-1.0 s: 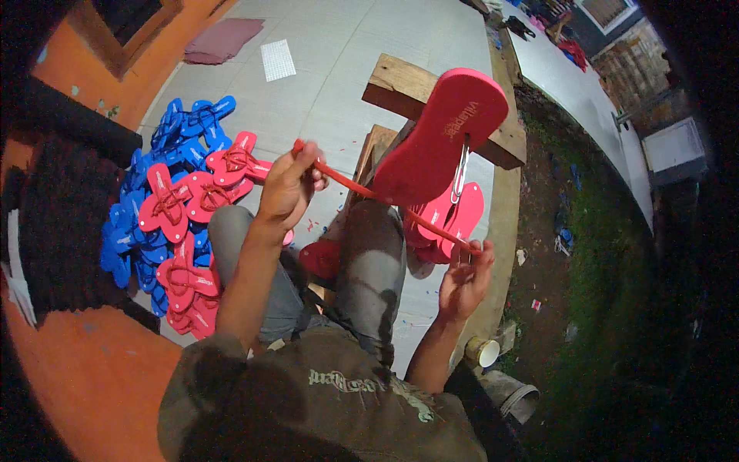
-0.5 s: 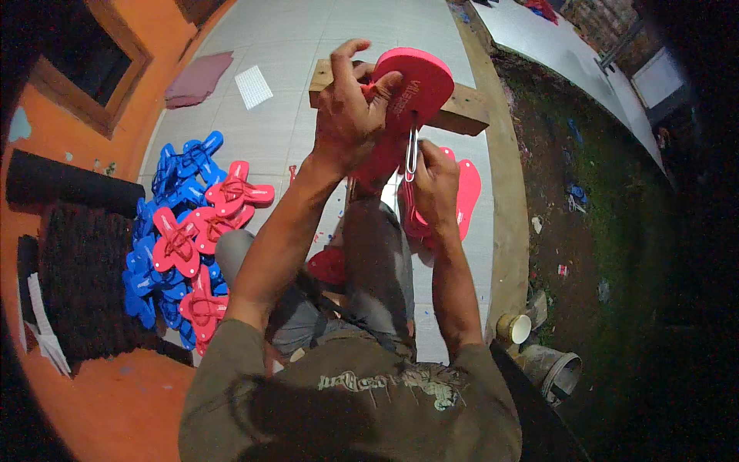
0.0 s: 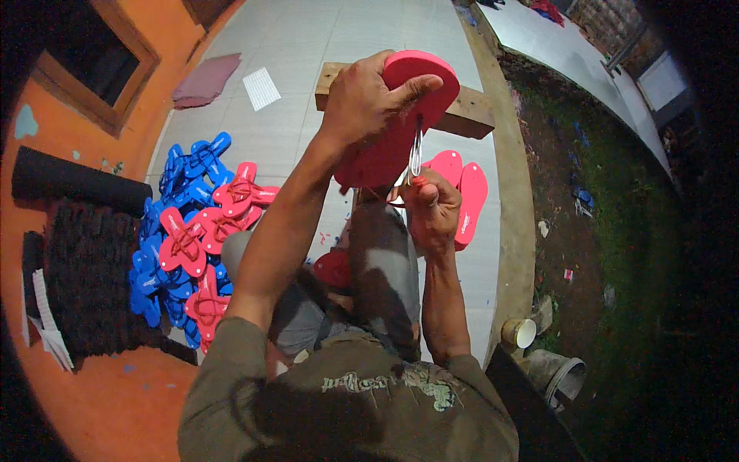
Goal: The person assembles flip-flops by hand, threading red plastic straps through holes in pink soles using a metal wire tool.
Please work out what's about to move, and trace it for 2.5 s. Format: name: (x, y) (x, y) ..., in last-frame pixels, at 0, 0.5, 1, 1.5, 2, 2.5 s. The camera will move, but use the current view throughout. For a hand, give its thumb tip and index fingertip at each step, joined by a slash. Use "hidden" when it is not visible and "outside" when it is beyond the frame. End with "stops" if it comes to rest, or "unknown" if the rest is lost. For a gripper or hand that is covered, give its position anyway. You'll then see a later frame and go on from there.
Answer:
pink flip-flop sole: (395, 125) (397, 131) (406, 162) (422, 242) (434, 234) (432, 227)
red plastic strap: (390, 199) (382, 232) (383, 279) hidden hidden hidden
left hand: (437, 84)/(409, 71) (438, 95)/(419, 86) (407, 139)/(396, 127) (399, 243)/(391, 220) (407, 239)/(402, 200) (407, 220)/(400, 193)
right hand: (429, 193)/(404, 189) (430, 166)/(416, 186) (435, 136)/(421, 129) (414, 247)/(419, 225) (443, 229)/(456, 219) (443, 219)/(453, 207)

